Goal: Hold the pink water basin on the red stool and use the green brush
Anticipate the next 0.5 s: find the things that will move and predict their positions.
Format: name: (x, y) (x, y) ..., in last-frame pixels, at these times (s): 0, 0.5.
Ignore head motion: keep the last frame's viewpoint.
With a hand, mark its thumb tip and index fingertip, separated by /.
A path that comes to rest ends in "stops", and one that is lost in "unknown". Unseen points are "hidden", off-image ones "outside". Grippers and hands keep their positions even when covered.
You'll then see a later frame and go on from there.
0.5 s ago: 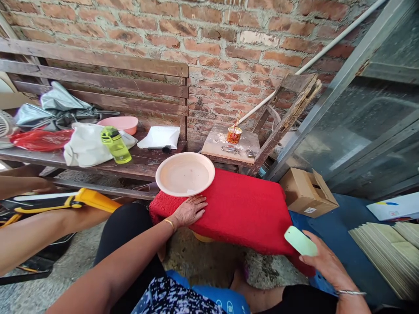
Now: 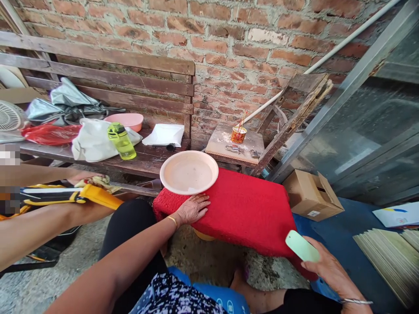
light green brush: (302, 247) (296, 240)
right hand: (304, 259)/(298, 237) (297, 252)/(293, 231)

